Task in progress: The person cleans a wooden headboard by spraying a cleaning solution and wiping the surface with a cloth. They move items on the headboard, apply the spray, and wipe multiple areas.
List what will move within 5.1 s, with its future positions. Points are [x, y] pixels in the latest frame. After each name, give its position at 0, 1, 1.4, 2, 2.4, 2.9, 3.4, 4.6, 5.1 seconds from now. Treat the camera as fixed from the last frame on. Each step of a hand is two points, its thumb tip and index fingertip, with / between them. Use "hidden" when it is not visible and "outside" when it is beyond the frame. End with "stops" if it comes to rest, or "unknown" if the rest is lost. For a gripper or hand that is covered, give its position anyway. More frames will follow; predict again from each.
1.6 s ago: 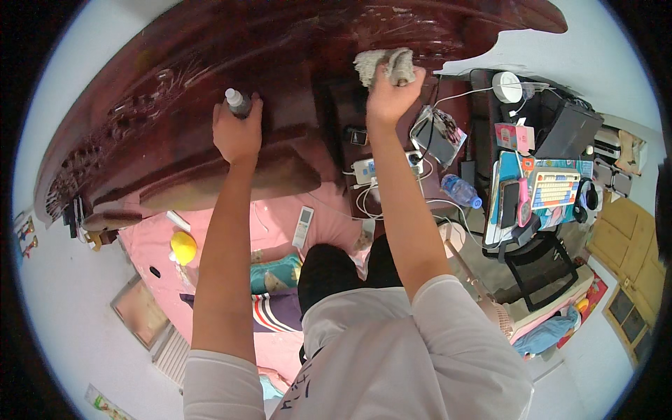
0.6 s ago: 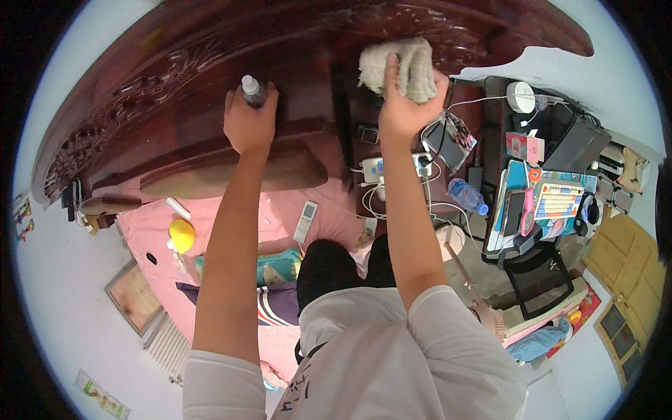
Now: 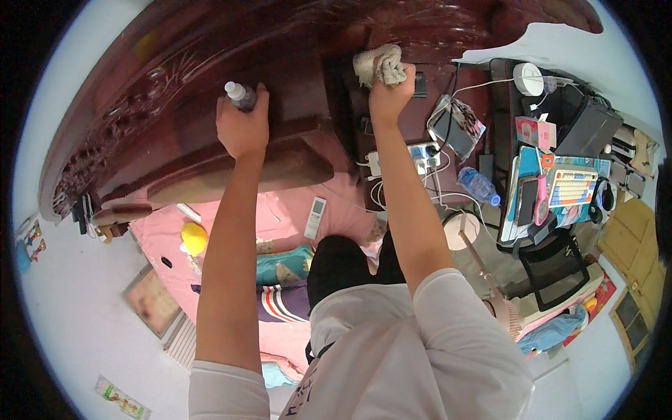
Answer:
small spray bottle with white cap: [240, 96] [232, 97] [233, 93] [236, 97] [241, 94] [253, 90] [277, 85] [259, 92] [261, 92]
beige cleaning cloth: [379, 65] [366, 62] [372, 67] [404, 62] [391, 52] [389, 46] [431, 44] [471, 48] [411, 50]
left hand: [262, 87]/[243, 99] [258, 86]/[239, 96] [260, 84]/[239, 92] [259, 89]/[240, 99] [262, 87]/[243, 97] [265, 88]/[247, 92] [284, 87]/[268, 85] [270, 86]/[250, 88] [272, 86]/[252, 89]
right hand: [378, 62]/[391, 65] [364, 61]/[381, 64] [370, 66]/[381, 68] [402, 56]/[415, 55] [389, 46]/[402, 43] [388, 45]/[403, 34] [429, 41]/[442, 38] [469, 45]/[482, 42] [409, 46]/[426, 47]

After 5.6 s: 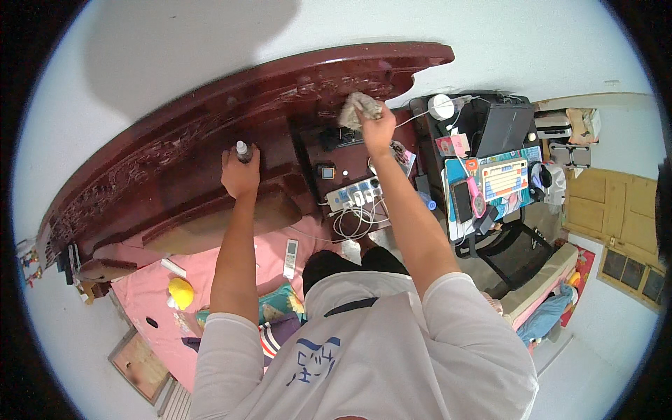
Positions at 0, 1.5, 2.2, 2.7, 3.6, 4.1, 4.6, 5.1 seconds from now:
beige cleaning cloth: [359, 109] [386, 99] [394, 93] [389, 90] [382, 91] [381, 87] [372, 89] [382, 89]
right hand: [359, 109]/[366, 102] [389, 100]/[392, 86] [400, 95]/[398, 83] [392, 87]/[397, 82] [384, 96]/[392, 86] [383, 90]/[391, 80] [376, 92]/[382, 82] [387, 95]/[392, 79]

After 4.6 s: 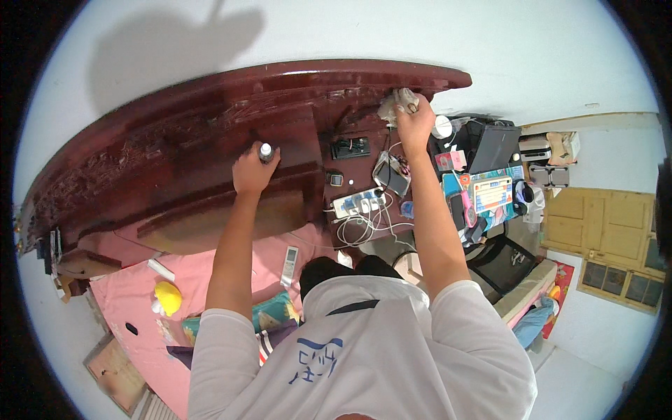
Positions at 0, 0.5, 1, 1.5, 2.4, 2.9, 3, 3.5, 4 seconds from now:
small spray bottle with white cap: [266, 153] [266, 152] [266, 153] [265, 154] [252, 154] [255, 155] stops
beige cleaning cloth: [397, 103] [404, 104] [410, 105] [391, 106] [405, 118] [367, 117] [356, 119] [379, 112] [368, 114]
right hand: [401, 106]/[406, 98] [409, 110]/[414, 97] [411, 104]/[417, 99] [392, 109]/[399, 101] [411, 113]/[413, 112] [370, 111]/[377, 114] [359, 112]/[367, 115] [382, 107]/[389, 105] [369, 108]/[376, 109]

